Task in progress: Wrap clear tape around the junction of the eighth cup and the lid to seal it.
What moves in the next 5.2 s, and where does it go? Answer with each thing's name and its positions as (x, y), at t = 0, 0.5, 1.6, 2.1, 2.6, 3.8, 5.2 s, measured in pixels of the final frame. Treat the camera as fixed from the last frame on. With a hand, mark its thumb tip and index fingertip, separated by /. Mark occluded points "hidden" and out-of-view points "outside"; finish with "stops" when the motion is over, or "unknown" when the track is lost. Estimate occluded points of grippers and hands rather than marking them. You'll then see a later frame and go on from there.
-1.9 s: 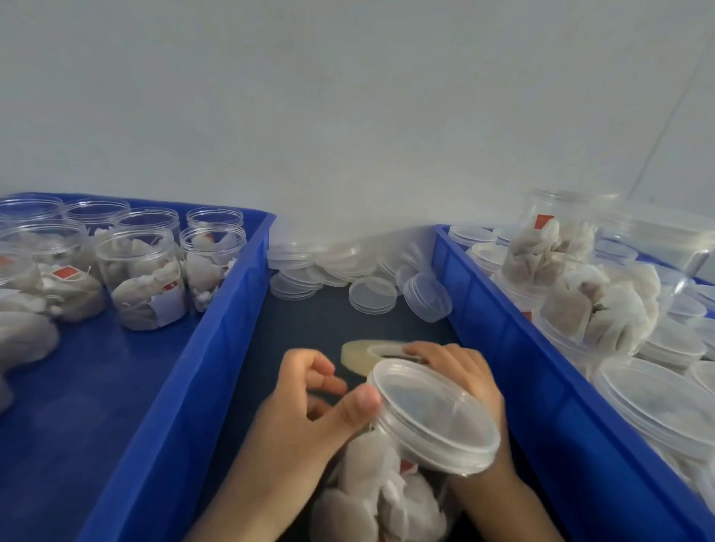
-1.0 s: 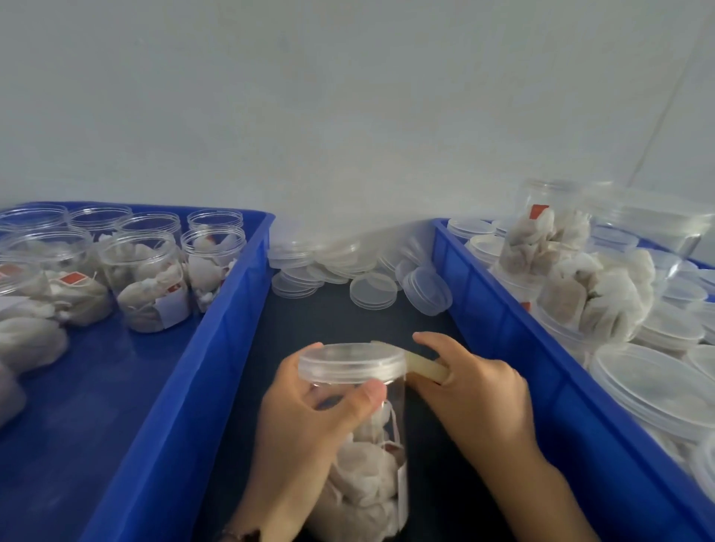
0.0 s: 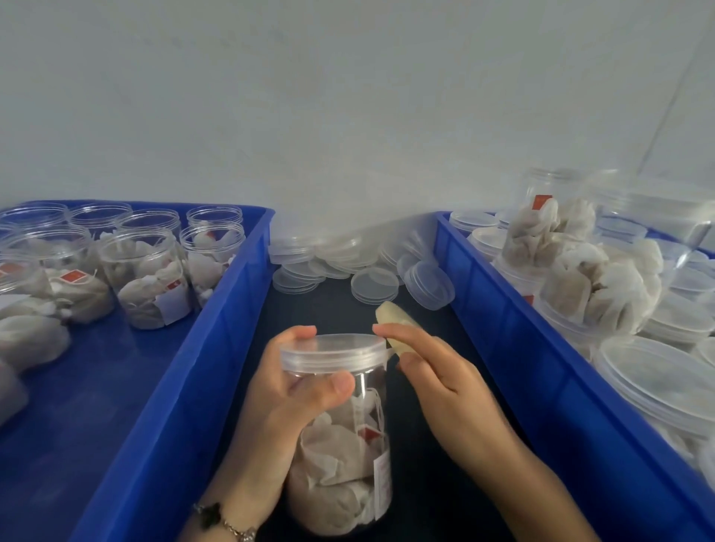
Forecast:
clear lidded plastic cup of white sachets: (337, 434) (335, 432) (322, 418) (325, 429) (327, 438) (331, 433) (360, 429)
roll of clear yellowish tape: (404, 333) (401, 342) (400, 360) (400, 366) (403, 366) (410, 341) hidden
left hand: (345, 395)/(325, 324) (346, 404)/(310, 327) (367, 389)/(304, 327) (365, 393)/(308, 333) (389, 397)/(304, 338) (379, 346)/(334, 331) (412, 341)/(369, 341)
right hand: (402, 352)/(372, 322) (379, 354)/(367, 328) (383, 366)/(370, 327) (395, 371)/(412, 348) (387, 374)/(379, 344) (367, 364)/(369, 309) unknown

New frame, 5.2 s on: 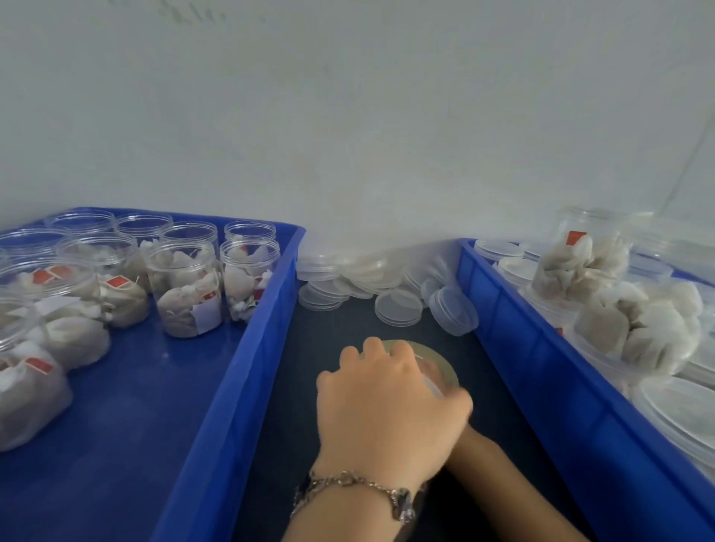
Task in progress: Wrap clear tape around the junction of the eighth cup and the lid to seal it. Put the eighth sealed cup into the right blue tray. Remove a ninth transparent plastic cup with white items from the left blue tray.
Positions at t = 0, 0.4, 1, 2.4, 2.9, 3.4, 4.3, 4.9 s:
clear lidded plastic cup of white sachets: (402, 453) (373, 446) outside hidden hidden (697, 369) stops
clear plastic cup of white sachets: hidden hidden hidden hidden outside hidden (410, 427) (399, 375)
left hand: (455, 368)/(409, 364) (327, 395)/(314, 385) outside (258, 361)/(76, 100) outside outside (433, 382)/(415, 332) (408, 342)/(414, 308)

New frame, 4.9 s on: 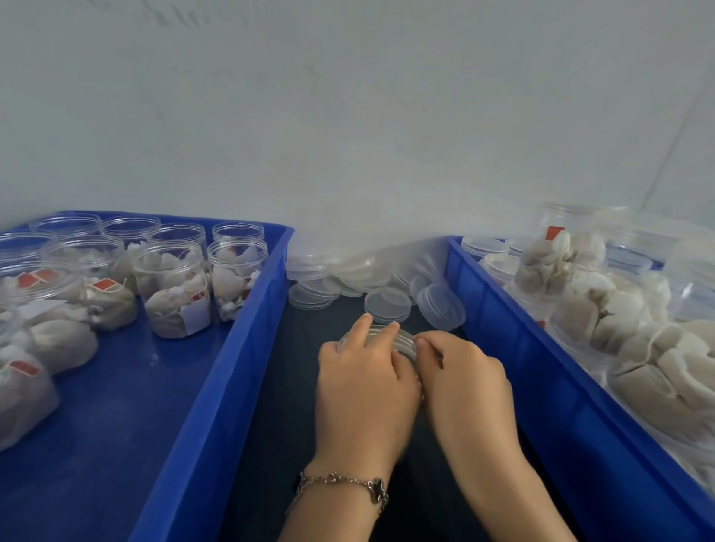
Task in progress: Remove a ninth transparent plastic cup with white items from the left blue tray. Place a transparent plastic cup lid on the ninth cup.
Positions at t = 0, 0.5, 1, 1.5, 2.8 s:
clear plastic cup of white sachets: (380, 369) (371, 392) (371, 393) (370, 392) (361, 393)
transparent plastic cup lid: (444, 305) (444, 305) (433, 301) (451, 286) (388, 295)
left hand: (392, 338)/(398, 304) (426, 396)/(348, 311) (411, 388)/(353, 324) (409, 387)/(351, 324) (420, 391)/(334, 319)
right hand: (422, 336)/(408, 358) (441, 309)/(428, 339) (430, 302)/(437, 287) (467, 284)/(458, 280) (354, 291)/(350, 254)

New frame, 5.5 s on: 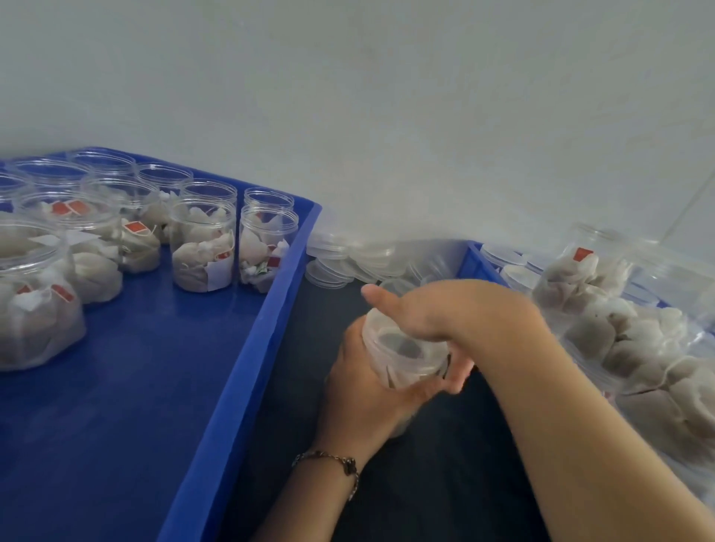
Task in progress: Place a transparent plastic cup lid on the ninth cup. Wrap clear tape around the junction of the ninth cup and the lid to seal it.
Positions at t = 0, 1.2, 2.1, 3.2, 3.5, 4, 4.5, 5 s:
roll of clear yellowish tape: (402, 346) (402, 346) (402, 346) (462, 362) (460, 350) (480, 349) (462, 351) (455, 353)
clear plastic cup of white sachets: (400, 374) (396, 400) (400, 372) (410, 351) stops
transparent plastic cup lid: (407, 333) (404, 331) (396, 334) (395, 312) stops
left hand: (453, 388)/(398, 310) (383, 379)/(366, 340) (429, 385)/(371, 317) (431, 353)/(340, 287) (471, 364)/(437, 297) (455, 358)/(445, 304) (411, 322)/(418, 303) (405, 317)/(419, 335)
right hand: (375, 289)/(410, 316) (357, 330)/(364, 301) (425, 354)/(440, 285) (442, 380)/(452, 345) (460, 387)/(450, 365) (472, 376)/(460, 365) (458, 391)/(446, 365) (453, 387)/(442, 364)

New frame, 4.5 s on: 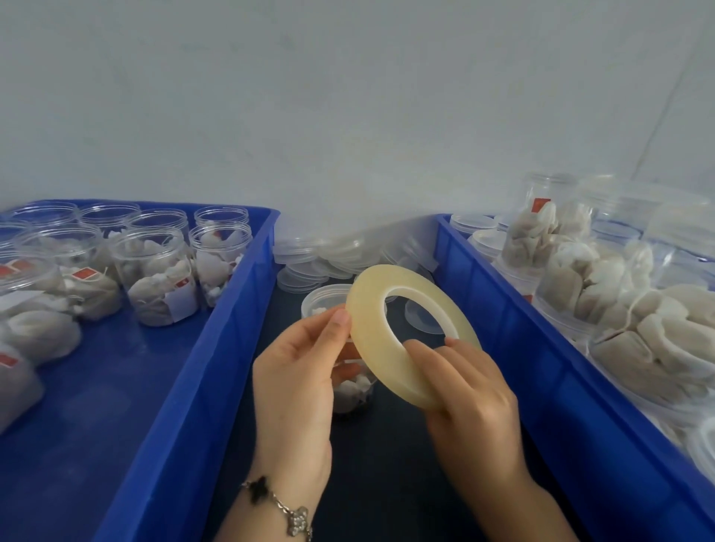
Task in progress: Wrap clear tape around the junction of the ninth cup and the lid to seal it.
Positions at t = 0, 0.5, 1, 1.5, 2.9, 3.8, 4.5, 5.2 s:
roll of clear yellowish tape: (412, 334) (405, 338) (403, 334) (431, 330) (428, 329) (439, 328) (431, 317) (422, 329)
clear plastic cup of white sachets: (343, 352) (343, 352) (343, 352) (343, 352) (345, 352) (369, 371) (423, 403) (387, 404)
transparent plastic cup lid: (337, 304) (337, 304) (337, 304) (337, 304) (346, 312) (380, 317) (434, 333) (394, 339)
left hand: (346, 316)/(355, 293) (342, 312)/(363, 327) (337, 310)/(360, 343) (369, 302)/(373, 335) (321, 333)/(318, 345) (402, 381)/(347, 333) (441, 413)/(403, 341) (361, 321)/(353, 314)
right hand: (428, 374)/(411, 350) (419, 372)/(406, 350) (424, 371)/(407, 347) (453, 379)/(432, 345) (440, 366)/(436, 325) (451, 363)/(448, 324) (434, 340)/(440, 302) (413, 357)/(436, 351)

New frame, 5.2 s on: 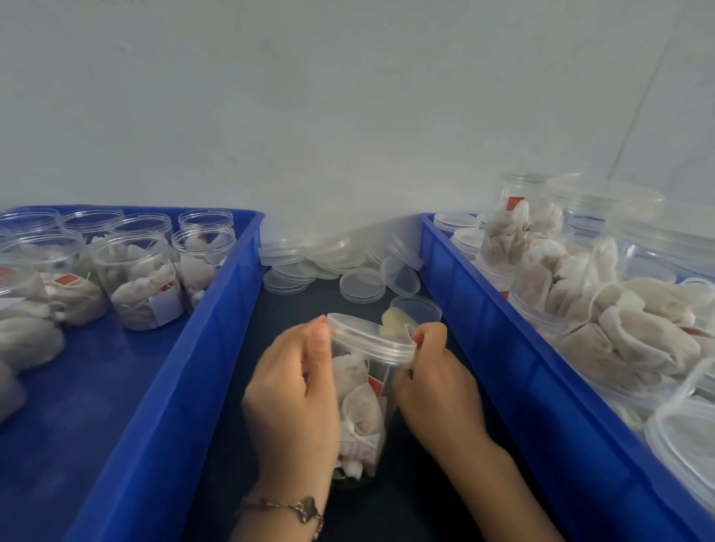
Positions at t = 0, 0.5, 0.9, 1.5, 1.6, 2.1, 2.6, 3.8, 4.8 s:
roll of clear yellowish tape: (400, 326) (390, 350) (410, 327) (436, 307) (426, 313) (390, 311) (402, 324) (446, 320) (399, 333)
clear plastic cup of white sachets: (360, 399) (321, 386) (329, 390) (293, 376) (310, 381) (354, 400) (373, 418) (334, 396) (362, 428)
transparent plastic cup lid: (371, 336) (319, 322) (330, 324) (294, 312) (313, 315) (362, 328) (380, 344) (331, 329) (382, 359)
left hand: (334, 320)/(330, 313) (359, 345)/(294, 306) (367, 357)/(327, 318) (342, 342)/(265, 298) (356, 349)/(314, 306) (387, 375)/(377, 329) (343, 314)/(371, 336) (383, 358)/(286, 296) (405, 427)/(373, 319)
right hand: (393, 354)/(414, 348) (381, 377)/(366, 326) (434, 352)/(410, 314) (449, 330)/(431, 295) (444, 345)/(428, 302) (402, 351)/(397, 307) (396, 344)/(403, 291) (428, 367)/(429, 304) (386, 353)/(394, 311)

